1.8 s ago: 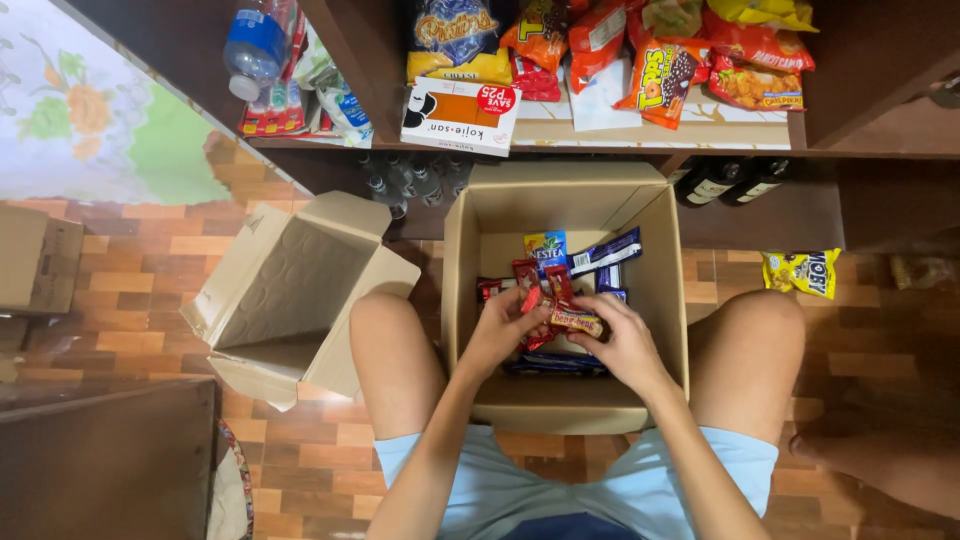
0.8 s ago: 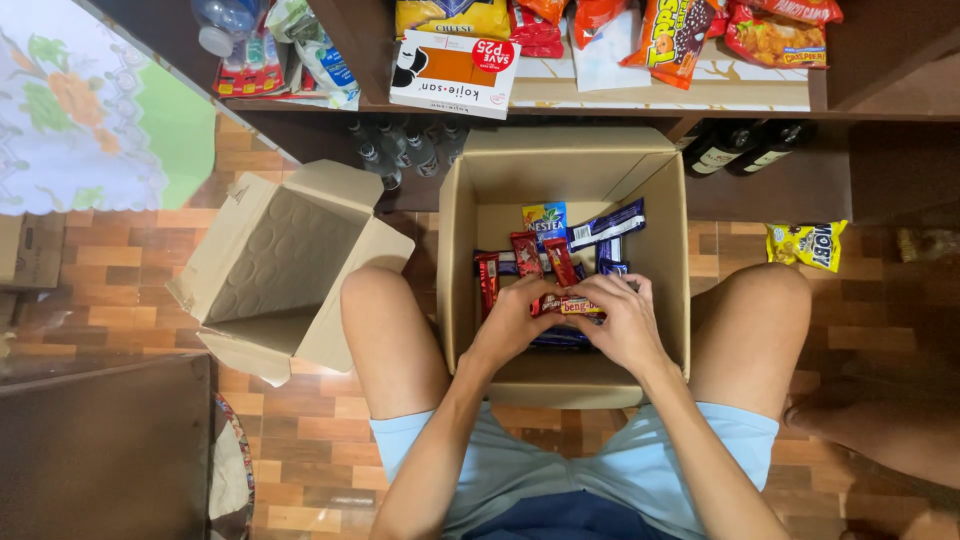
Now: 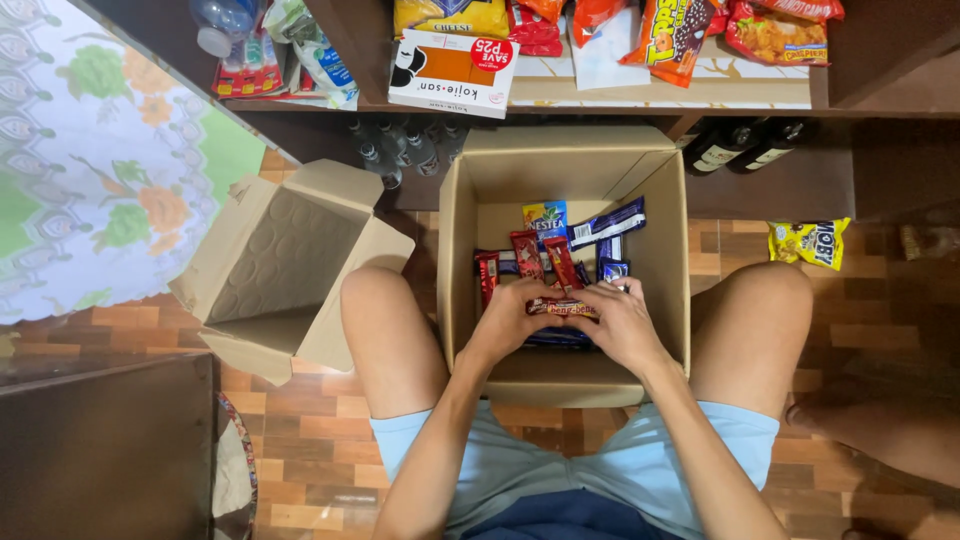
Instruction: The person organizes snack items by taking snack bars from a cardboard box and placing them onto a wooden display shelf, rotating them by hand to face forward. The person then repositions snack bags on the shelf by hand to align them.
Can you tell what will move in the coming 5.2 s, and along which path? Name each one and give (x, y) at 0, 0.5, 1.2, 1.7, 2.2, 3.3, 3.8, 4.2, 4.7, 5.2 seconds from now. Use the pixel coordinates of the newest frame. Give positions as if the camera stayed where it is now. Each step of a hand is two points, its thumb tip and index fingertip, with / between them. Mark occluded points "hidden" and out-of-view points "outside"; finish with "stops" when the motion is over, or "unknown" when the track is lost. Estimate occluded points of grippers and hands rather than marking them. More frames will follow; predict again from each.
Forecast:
red Beng-Beng snack bars: (561, 307) (564, 300) (561, 304) (564, 307) (568, 307) (569, 286) (572, 287) (566, 286) (565, 280) (571, 288)
left hand: (559, 322)/(559, 293) (544, 298)/(532, 271) (547, 321)/(549, 288) (551, 323)/(555, 289) (545, 320)/(549, 292) (536, 300)/(534, 266) (534, 292)/(534, 270) (539, 301)/(539, 273) (532, 291)/(535, 268) (532, 282)/(532, 276)
right hand: (570, 321)/(572, 295) (570, 313)/(572, 287) (574, 318)/(571, 291) (565, 320)/(567, 295) (574, 320)/(576, 296) (595, 296)/(590, 275) (595, 295)/(589, 276) (594, 293)/(588, 263) (602, 290)/(601, 261) (603, 285)/(600, 276)

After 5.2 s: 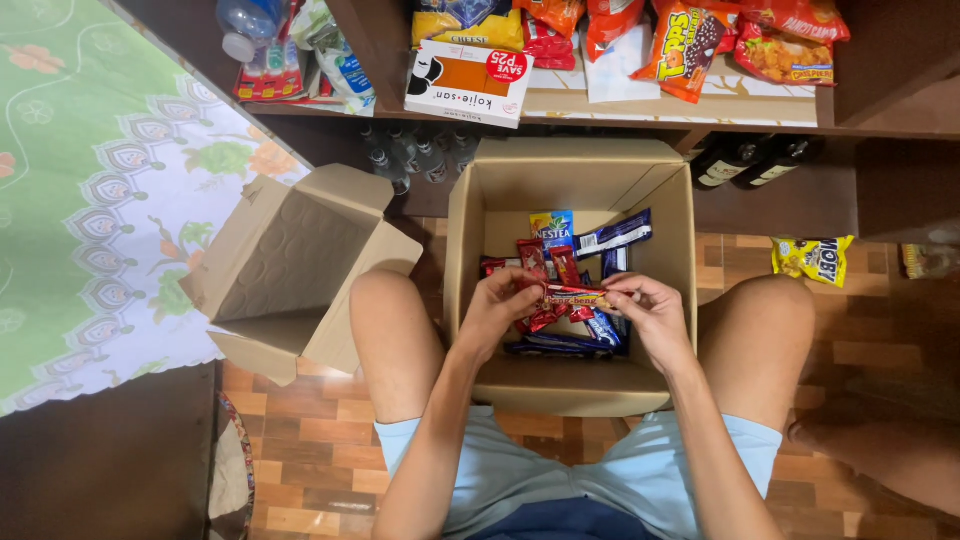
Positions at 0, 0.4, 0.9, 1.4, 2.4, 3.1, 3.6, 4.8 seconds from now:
red Beng-Beng snack bars: (578, 297) (577, 305) (579, 321) (567, 322) outside outside outside outside
left hand: (539, 290)/(538, 284) (554, 314)/(558, 293) (564, 327)/(571, 315) (544, 321)/(548, 308) outside outside outside outside
right hand: (609, 295)/(606, 285) (598, 314)/(589, 294) (560, 334)/(562, 301) (567, 337)/(566, 315) outside outside outside outside

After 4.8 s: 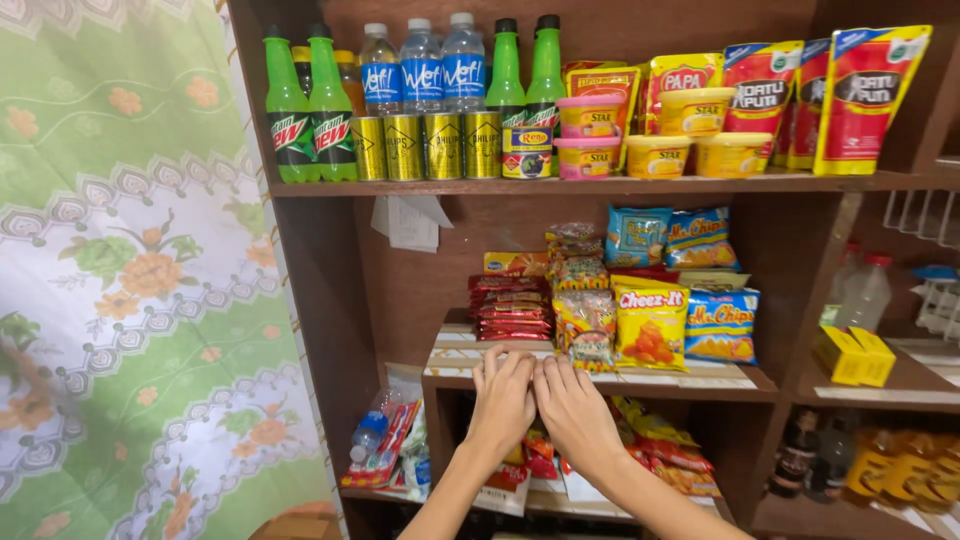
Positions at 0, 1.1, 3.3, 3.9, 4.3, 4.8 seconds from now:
blue Mr. Chips bag: (722, 324) (722, 324) (722, 324) (722, 324) (740, 293) (750, 272)
yellow Cheez-It bag: (650, 322) (650, 322) (650, 322) (650, 322) (670, 306) (669, 306)

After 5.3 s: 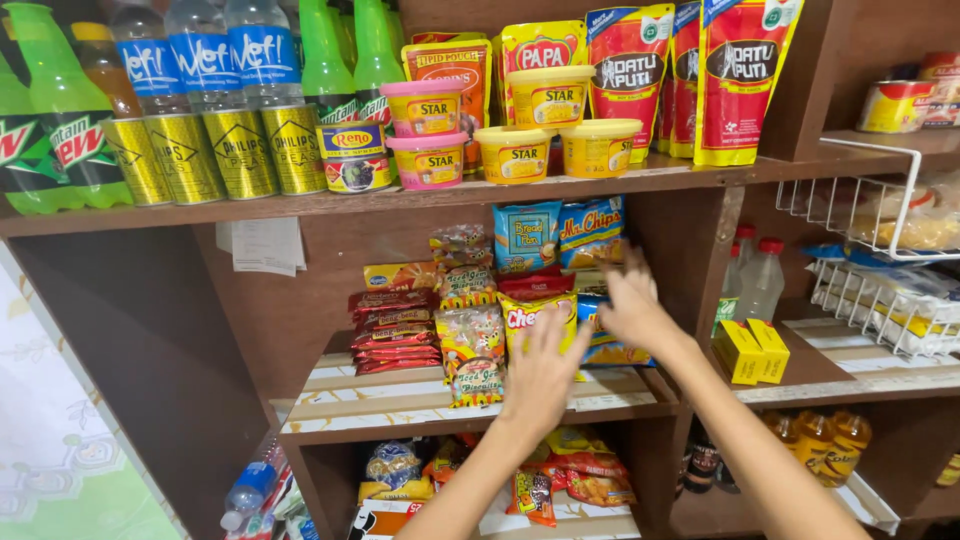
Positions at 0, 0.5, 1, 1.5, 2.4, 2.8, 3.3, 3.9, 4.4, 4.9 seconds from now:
blue Mr. Chips bag: (591, 234) (608, 216) (625, 342) (622, 334) (634, 344) (630, 338) (621, 335) (684, 421) (658, 383) (616, 373)
light blue Bread Pan bag: (526, 237) (526, 237) (526, 237) (526, 237) (526, 237) (540, 232) (544, 226) (636, 345) (636, 329) (636, 359)
left hand: (558, 358)/(579, 316) (596, 377)/(596, 347) (605, 389)/(612, 358) (598, 392)/(612, 358) (550, 334)/(548, 311) (531, 231)/(495, 195) (521, 209)/(509, 193) (610, 332)/(602, 303) (612, 386)/(624, 342) (595, 390)/(559, 347)
right hand: (604, 314)/(599, 256) (610, 241)/(616, 212) (645, 371)/(657, 342) (608, 379)/(629, 328) (581, 382)/(614, 326) (564, 362)/(615, 307) (582, 347)/(614, 309) (643, 430)/(698, 405) (632, 400)/(669, 357) (593, 390)/(627, 352)

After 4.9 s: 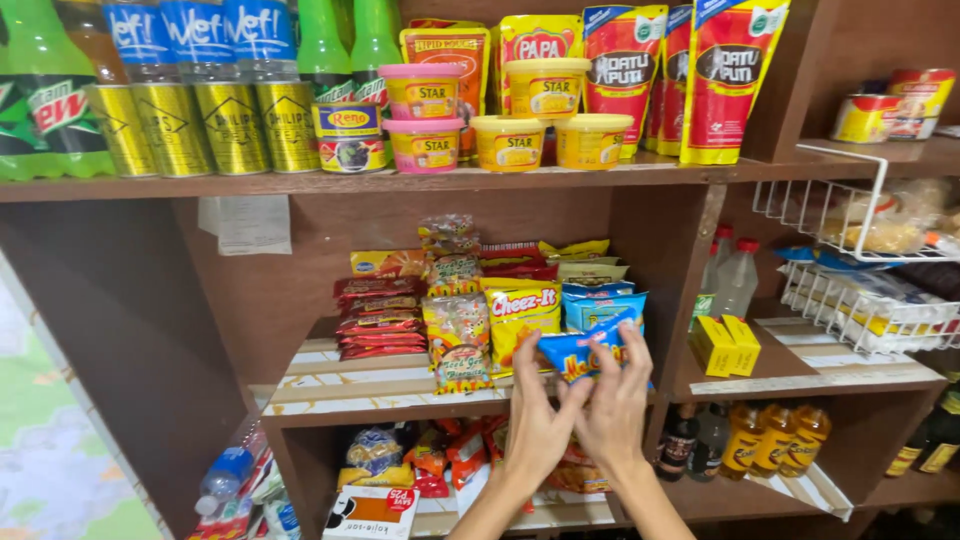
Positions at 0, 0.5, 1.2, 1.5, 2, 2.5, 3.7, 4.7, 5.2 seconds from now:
blue Mr. Chips bag: (585, 355) (533, 353) (540, 355) (542, 352) (521, 349) (497, 324) stops
light blue Bread Pan bag: (605, 320) (605, 320) (605, 320) (605, 320) (605, 320) (594, 332) (613, 329) (616, 337) (616, 337)
yellow Cheez-It bag: (522, 321) (522, 321) (526, 311) (530, 282) (482, 315) (514, 351) (535, 331) (537, 339) (537, 339)
left hand: (566, 374)/(533, 333) (523, 370)/(508, 335) (518, 294)/(511, 283) (513, 276)/(511, 271) (429, 325)/(423, 317) (481, 332)/(477, 326) (528, 369)/(527, 331) (377, 397)/(370, 355) (334, 360)/(307, 321)
right hand: (564, 375)/(598, 338) (522, 391)/(544, 340) (520, 390)/(546, 342) (520, 389)/(547, 342) (509, 372)/(534, 322) (566, 366)/(577, 320) (543, 357)/(571, 305) (389, 417)/(389, 384) (344, 383)/(368, 349)

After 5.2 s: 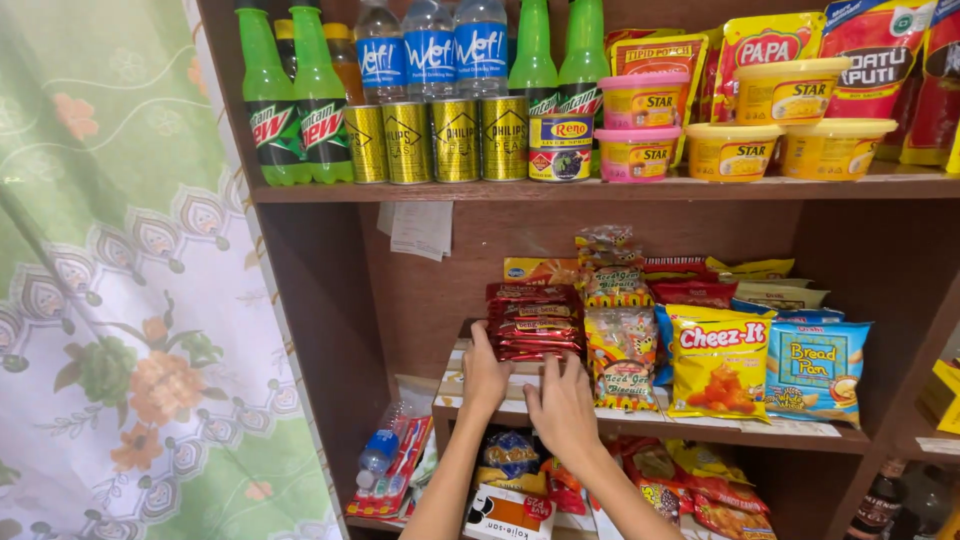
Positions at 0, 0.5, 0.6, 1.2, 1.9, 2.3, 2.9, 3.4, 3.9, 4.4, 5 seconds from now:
red Beng-Beng snack bars: (538, 328) (538, 328) (538, 328) (532, 359) (518, 377) (523, 379) (523, 378) (528, 378) (520, 379) stops
left hand: (511, 363)/(488, 322) (514, 363)/(492, 338) (513, 364)/(492, 340) (505, 380)/(494, 343) (505, 409)/(497, 360) (514, 407)/(501, 365) (512, 401)/(504, 366) (516, 381)/(512, 350) (516, 378)/(514, 351) (510, 350)/(500, 329) (498, 355)/(494, 345)
right hand: (529, 388)/(552, 356) (533, 386)/(551, 372) (534, 387)/(550, 373) (534, 398)/(544, 371) (536, 402)/(540, 377) (537, 408)/(535, 365) (544, 399)/(541, 362) (534, 392)/(541, 356) (530, 419)/(528, 353) (502, 413)/(531, 332) (503, 423)/(524, 330)

